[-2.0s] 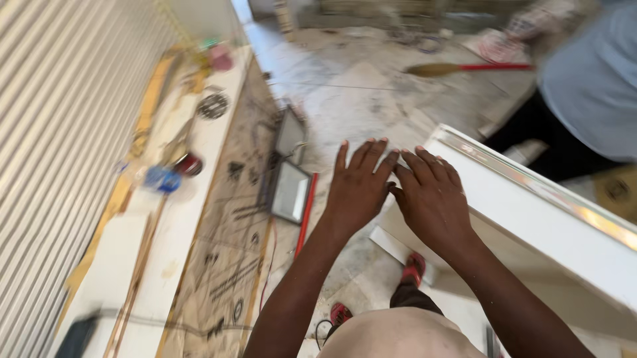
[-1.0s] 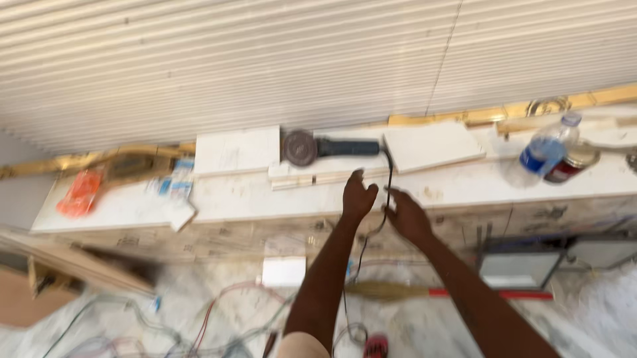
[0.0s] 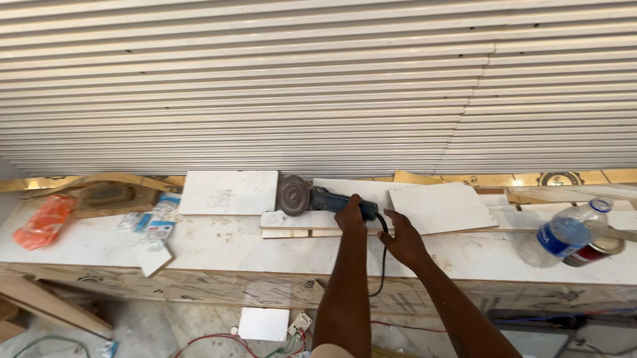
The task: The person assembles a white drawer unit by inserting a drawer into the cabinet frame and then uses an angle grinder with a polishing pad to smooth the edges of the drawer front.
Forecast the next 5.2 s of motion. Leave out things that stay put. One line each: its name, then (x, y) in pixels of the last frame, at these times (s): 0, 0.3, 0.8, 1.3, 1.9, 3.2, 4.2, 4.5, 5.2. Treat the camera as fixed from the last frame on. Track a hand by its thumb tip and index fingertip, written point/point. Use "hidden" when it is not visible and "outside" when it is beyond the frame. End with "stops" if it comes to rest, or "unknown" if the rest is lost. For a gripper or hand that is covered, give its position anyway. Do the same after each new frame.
angle grinder with orange pad: (324, 200) (322, 207) outside hidden hidden hidden hidden hidden outside
left hand: (357, 196)/(353, 206) (339, 226)/(341, 224) outside unknown
right hand: (378, 235)/(384, 212) (360, 237)/(365, 225) outside unknown

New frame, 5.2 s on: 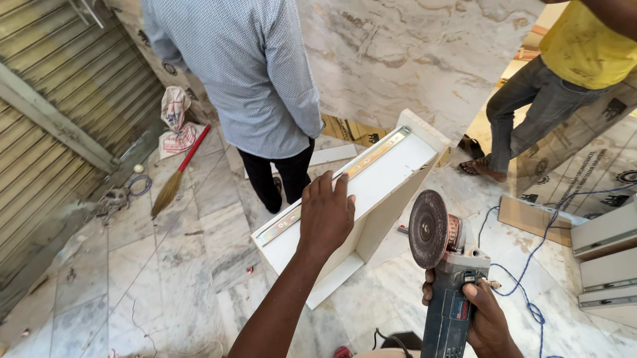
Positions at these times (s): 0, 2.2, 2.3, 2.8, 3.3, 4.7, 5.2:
angle grinder with orange pad: (455, 276) (549, 295) (547, 292) (537, 281) (533, 281) (479, 259) (474, 220)
left hand: (353, 199)/(343, 174) (538, 355)/(529, 346) (545, 357)/(534, 345) (546, 350)/(535, 326) (541, 350)/(534, 332) (430, 328)/(417, 298) (356, 233)/(324, 174)
right hand: (469, 282)/(439, 262) (566, 299)/(529, 272) (561, 300)/(526, 276) (548, 282)/(512, 278) (538, 289)/(511, 274) (470, 278)/(474, 249) (470, 239)/(469, 217)

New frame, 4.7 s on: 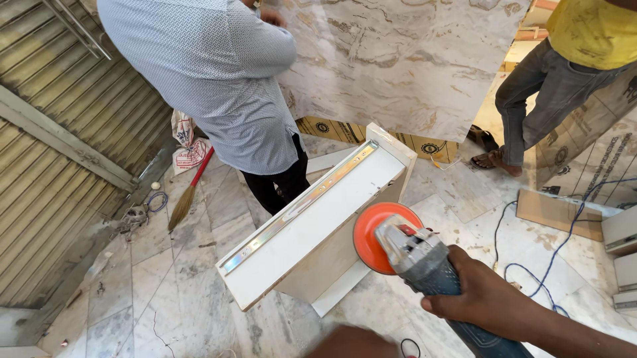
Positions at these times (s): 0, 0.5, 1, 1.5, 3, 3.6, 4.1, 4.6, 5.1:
angle grinder with orange pad: (438, 278) (426, 239) (426, 223) (440, 233) (430, 299) (437, 297) (445, 281) (451, 264) (458, 253)
left hand: (384, 353)/(377, 320) (318, 253)/(282, 195) (315, 253)/(281, 200) (319, 253)/(282, 203) (282, 236)/(274, 223) stops
right hand: (423, 301)/(437, 266) (415, 261)/(425, 234) (423, 241)/(433, 222) (437, 253)/(436, 226) (406, 319)/(439, 304) (418, 317)/(447, 300) (427, 293)/(455, 282) (433, 275)/(459, 267) (441, 262)/(466, 259)

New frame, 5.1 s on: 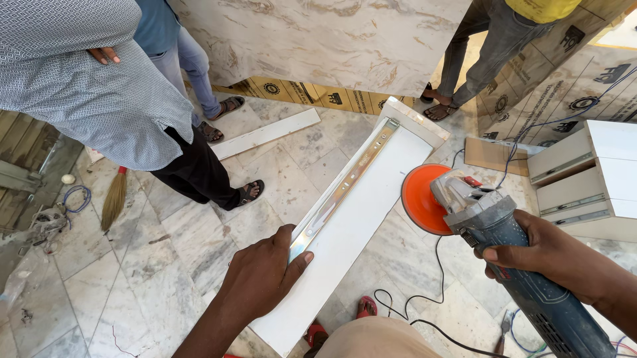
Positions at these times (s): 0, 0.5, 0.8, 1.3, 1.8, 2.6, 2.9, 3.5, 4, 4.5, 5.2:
angle grinder with orange pad: (496, 239) (492, 258) (495, 240) (496, 230) (438, 235) (507, 241) (499, 219) (495, 202) (482, 196) stops
white drawer with metal slide: (348, 225) (349, 229) (348, 227) (356, 217) (334, 209) (348, 214) (352, 209) stops
left hand: (308, 255)/(291, 234) (307, 254)/(290, 233) (307, 254)/(290, 232) (307, 257)/(291, 232) (281, 253)/(261, 229) (298, 254)/(275, 241) (309, 255)/(285, 244) (305, 253)/(281, 246) stops
right hand: (487, 254)/(498, 242) (488, 276)/(498, 261) (490, 257)/(492, 245) (484, 242)/(500, 233) (444, 268)/(434, 220) (538, 259)/(474, 237) (524, 232)/(474, 225) (514, 207)/(473, 210) (500, 202)/(462, 205) stops

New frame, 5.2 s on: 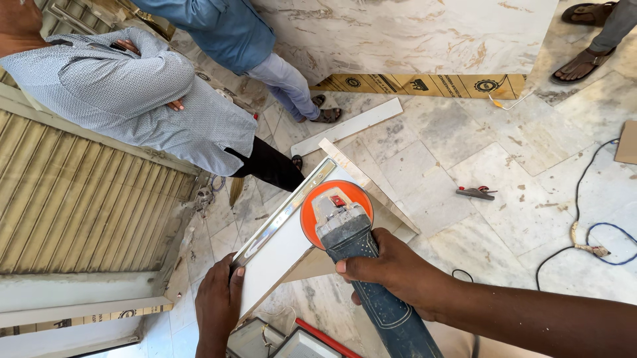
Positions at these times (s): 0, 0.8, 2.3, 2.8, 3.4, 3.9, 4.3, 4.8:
angle grinder with orange pad: (354, 252) (352, 261) (342, 278) (357, 258) (352, 268) (360, 259) (360, 256) (356, 262)
right hand: (337, 264)/(353, 255) (338, 274)/(350, 262) (326, 293)/(341, 278) (340, 269)/(355, 257) (335, 279)/(351, 267) (344, 270)/(357, 258) (344, 266)/(358, 255) (341, 273)/(355, 262)

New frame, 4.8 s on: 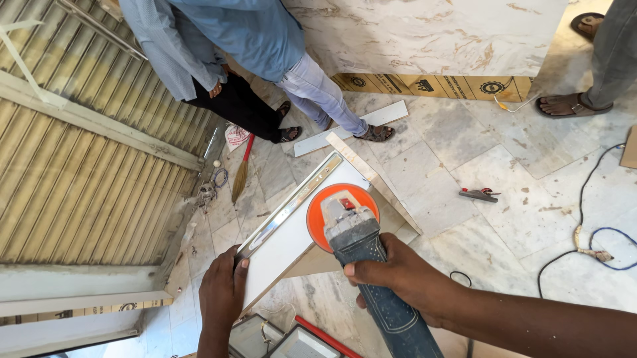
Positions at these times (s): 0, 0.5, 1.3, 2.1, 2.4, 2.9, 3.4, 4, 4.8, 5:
angle grinder with orange pad: (362, 256) (346, 319) (473, 281) (408, 282) (411, 277) (406, 280) (413, 272) (410, 273) (475, 269) (471, 276)
white drawer with metal slide: (309, 223) (308, 232) (299, 239) (292, 244) (292, 244) (293, 243) (293, 243) (293, 244) (289, 248) (285, 251)
left hand: (243, 260)/(237, 249) (245, 262)/(237, 248) (248, 263)/(237, 245) (248, 262)/(238, 245) (248, 262)/(239, 245) (248, 262)/(238, 245) (248, 261)/(239, 245) (248, 261)/(238, 245) (258, 265)/(241, 241) (262, 268)/(241, 247)
right hand: (348, 265)/(361, 256) (346, 352)/(346, 305) (469, 289)/(477, 281) (384, 287)/(417, 285) (389, 285)/(422, 281) (384, 289)/(418, 282) (390, 280)/(422, 276) (389, 283)/(418, 278) (467, 284)/(463, 240) (464, 296)/(459, 249)

